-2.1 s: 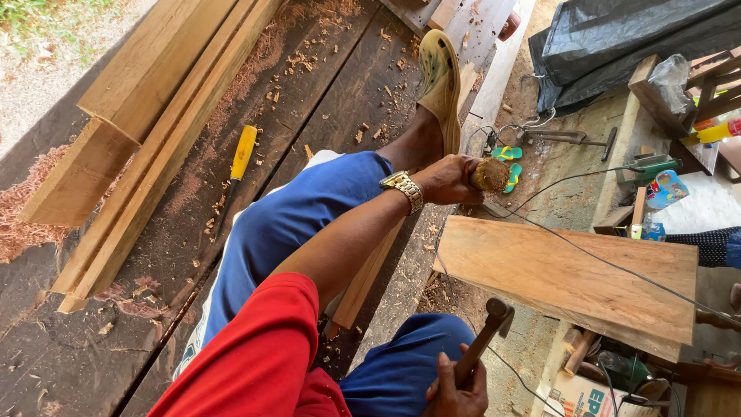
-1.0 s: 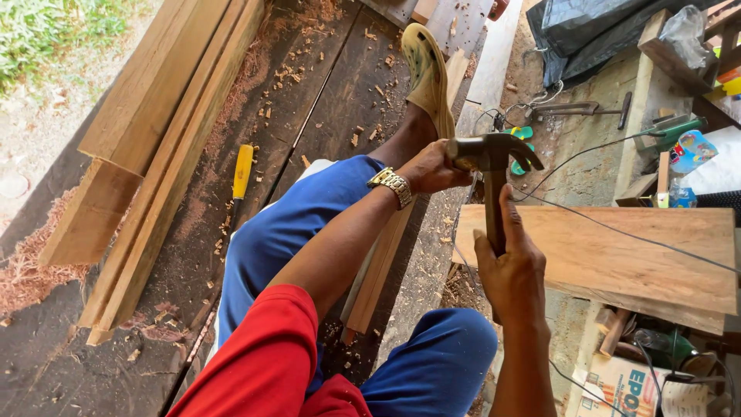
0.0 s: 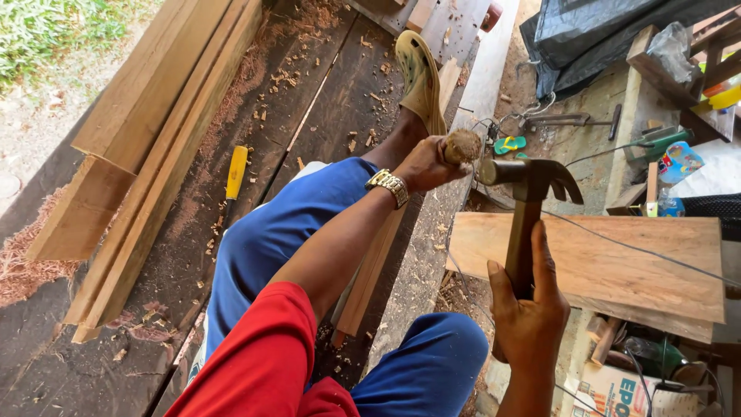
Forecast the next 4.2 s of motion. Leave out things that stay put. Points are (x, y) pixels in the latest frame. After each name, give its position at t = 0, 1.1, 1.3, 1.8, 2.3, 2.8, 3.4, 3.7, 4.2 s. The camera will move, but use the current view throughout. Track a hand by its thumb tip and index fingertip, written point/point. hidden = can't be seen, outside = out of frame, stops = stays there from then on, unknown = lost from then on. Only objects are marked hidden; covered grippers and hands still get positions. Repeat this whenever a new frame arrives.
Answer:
claw hammer: (527, 220) (578, 213) (635, 236) (599, 215) (500, 190) (510, 216) (525, 232) (532, 227) (630, 245)
wooden-handled chisel: (457, 147) (456, 159) (455, 161) (457, 161) (449, 164) (453, 159) (456, 166) (453, 170) (451, 174)
left hand: (469, 172)/(467, 157) (465, 183)/(464, 168) (462, 185)/(461, 167) (466, 186)/(464, 167) (462, 186)/(464, 168) (463, 184)/(466, 166) (462, 190)/(459, 173) stops
right hand: (492, 264)/(541, 223) (525, 253)/(600, 208) (576, 238)/(675, 215) (537, 236)/(626, 210) (471, 236)/(505, 194) (483, 263)/(526, 218) (492, 277)/(540, 232) (497, 275)/(552, 231) (558, 259)/(663, 241)

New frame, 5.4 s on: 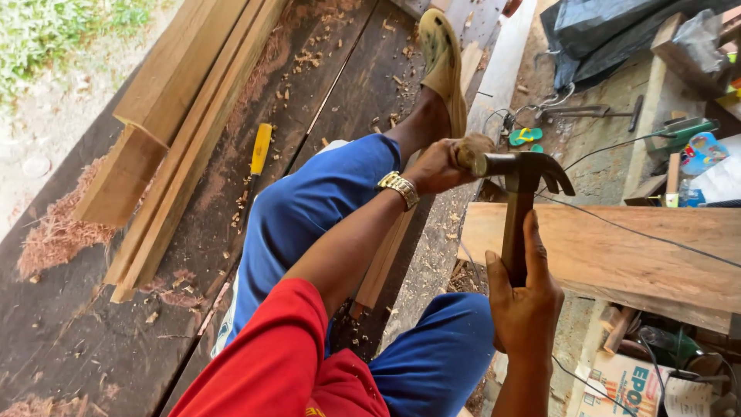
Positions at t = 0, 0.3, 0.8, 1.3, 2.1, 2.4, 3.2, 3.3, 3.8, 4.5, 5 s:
claw hammer: (519, 208) (523, 220) (567, 230) (488, 216) (524, 231) (531, 230) (482, 223) (482, 224) (512, 230) (591, 247) (484, 233)
wooden-handled chisel: (468, 154) (463, 159) (464, 173) (453, 175) (459, 167) (460, 177) (451, 180) (450, 173) (453, 181) (451, 188) (446, 178)
left hand: (481, 176)/(482, 160) (471, 184)/(478, 166) (472, 196)/(473, 180) (467, 199)/(475, 175) (466, 192)/(467, 179) (466, 200)/(465, 186) (461, 207)/(464, 190) (463, 200)/(469, 180) (460, 207)/(463, 191) (460, 212)/(459, 199) (459, 206)/(463, 184)
right hand: (492, 253)/(535, 212) (492, 265)/(538, 225) (520, 273)/(580, 234) (470, 257)/(500, 214) (492, 273)/(539, 233) (498, 273)/(548, 234) (464, 263)/(495, 219) (465, 267)/(498, 223) (482, 275)/(525, 232) (526, 278)/(601, 258) (464, 277)/(500, 234)

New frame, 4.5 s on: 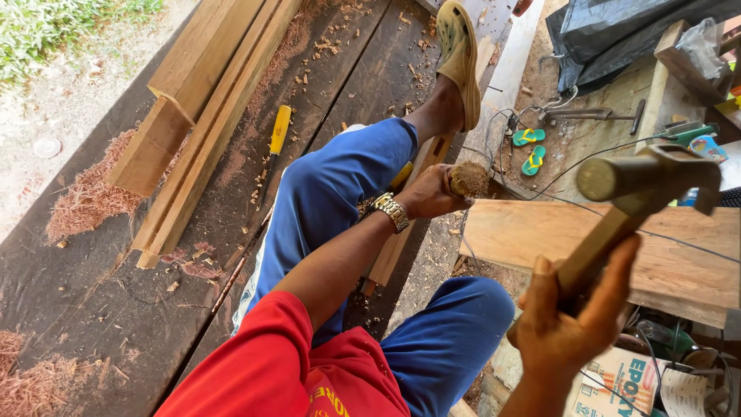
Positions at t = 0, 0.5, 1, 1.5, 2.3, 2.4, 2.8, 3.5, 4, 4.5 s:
claw hammer: (608, 234) (499, 221) (531, 223) (633, 249) (513, 229) (518, 230) (552, 239) (498, 238) (523, 243) (547, 249)
wooden-handled chisel: (463, 180) (459, 170) (460, 182) (461, 183) (454, 182) (456, 185) (458, 191) (455, 186) (451, 196) (465, 202)
left hand: (472, 203)/(471, 191) (471, 198)/(475, 177) (470, 208)/(474, 191) (472, 210)/(475, 192) (473, 208)/(472, 189) (473, 212)/(478, 187) (471, 216)/(473, 199) (469, 218)/(469, 203) (467, 224)/(466, 207) (470, 227)/(474, 210)
right hand: (541, 264)/(618, 245) (477, 264)/(515, 222) (498, 266)/(548, 226) (553, 272)/(644, 260) (488, 271)/(529, 229) (493, 272)/(535, 230) (515, 282)/(572, 244) (480, 279)/(514, 235) (495, 284)/(541, 245) (512, 294)/(563, 257)

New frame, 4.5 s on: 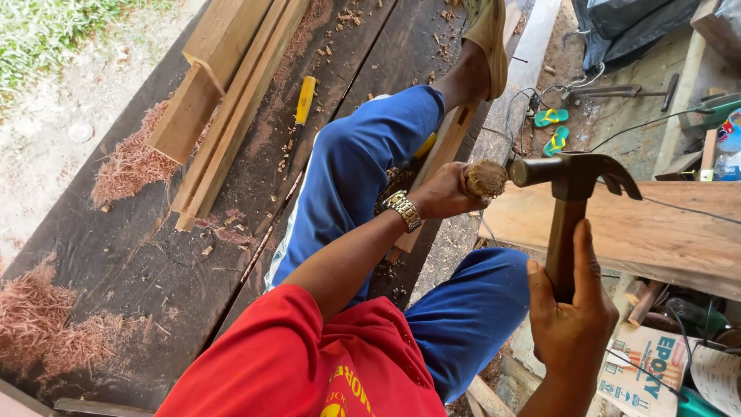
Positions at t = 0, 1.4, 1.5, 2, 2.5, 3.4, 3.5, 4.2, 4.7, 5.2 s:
claw hammer: (567, 218) (538, 233) (541, 235) (648, 265) (511, 236) (540, 243) (542, 242) (574, 266) (509, 247) (530, 250)
wooden-handled chisel: (482, 180) (477, 186) (478, 188) (481, 193) (472, 188) (477, 190) (478, 193) (476, 199) (472, 188) (464, 203)
left hand: (487, 204)/(491, 187) (487, 212)/(491, 191) (485, 213)/(490, 197) (487, 219)/(492, 198) (485, 218)/(496, 188) (484, 218)/(492, 196) (484, 221)/(489, 203) (486, 226)/(491, 207) (483, 217)/(487, 194) (479, 232)/(482, 213)
right hand: (531, 265)/(584, 225) (507, 276)/(554, 235) (511, 277)/(559, 237) (566, 283)/(664, 264) (491, 278)/(526, 237) (508, 285)/(558, 248) (508, 287)/(560, 249) (531, 289)/(591, 279) (488, 290)/(524, 247) (501, 294)/(547, 254)

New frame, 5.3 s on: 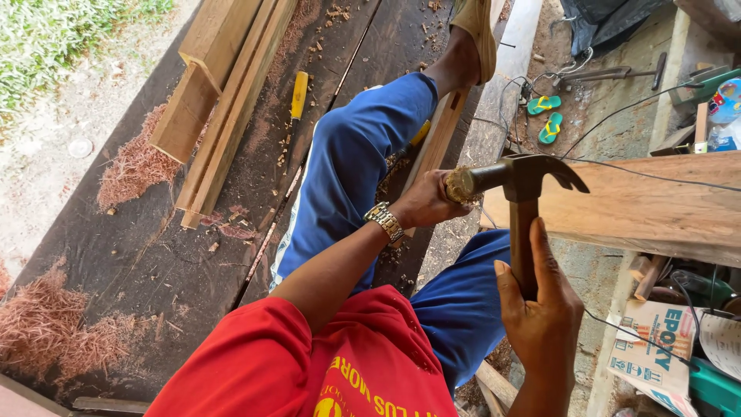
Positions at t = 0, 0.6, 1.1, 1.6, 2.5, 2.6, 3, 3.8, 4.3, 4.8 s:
claw hammer: (523, 218) (486, 224) (499, 225) (506, 225) (481, 228) (486, 230) (482, 233) (547, 250) (531, 277) (530, 276)
wooden-handled chisel: (457, 185) (449, 197) (457, 191) (454, 186) (446, 199) (447, 198) (447, 204) (507, 209) (497, 123) (438, 144)
left hand: (470, 213)/(471, 198) (470, 218)/(471, 200) (467, 216)/(471, 193) (466, 213)/(470, 185) (462, 220)/(464, 205) (461, 221)/(463, 202) (458, 227)/(464, 208) (437, 243)/(446, 212) (430, 185)/(422, 179) (402, 182)/(378, 172)
right hand: (498, 263)/(540, 220) (477, 269)/(499, 221) (482, 270)/(514, 225) (486, 271)/(522, 226) (473, 276)/(496, 227) (474, 277)/(501, 230) (472, 280)/(497, 232) (516, 270)/(543, 257) (511, 274)/(519, 269) (510, 276)/(519, 270)

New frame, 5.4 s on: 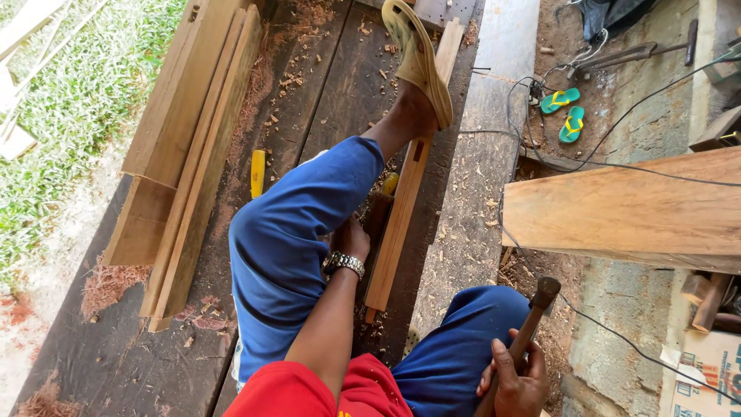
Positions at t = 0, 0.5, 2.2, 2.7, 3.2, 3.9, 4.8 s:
claw hammer: (523, 338) (521, 332) hidden hidden (531, 383) (477, 350) (498, 349)
yellow-handled chisel: (389, 185) (364, 212) (325, 229) (386, 197) (385, 231) (389, 233) (428, 255)
left hand: (360, 228)/(355, 215) (368, 233)/(357, 218) (296, 207)/(331, 196) (381, 195)/(403, 185) (411, 240)/(405, 241) (415, 242)/(406, 244) (446, 273)/(439, 260)

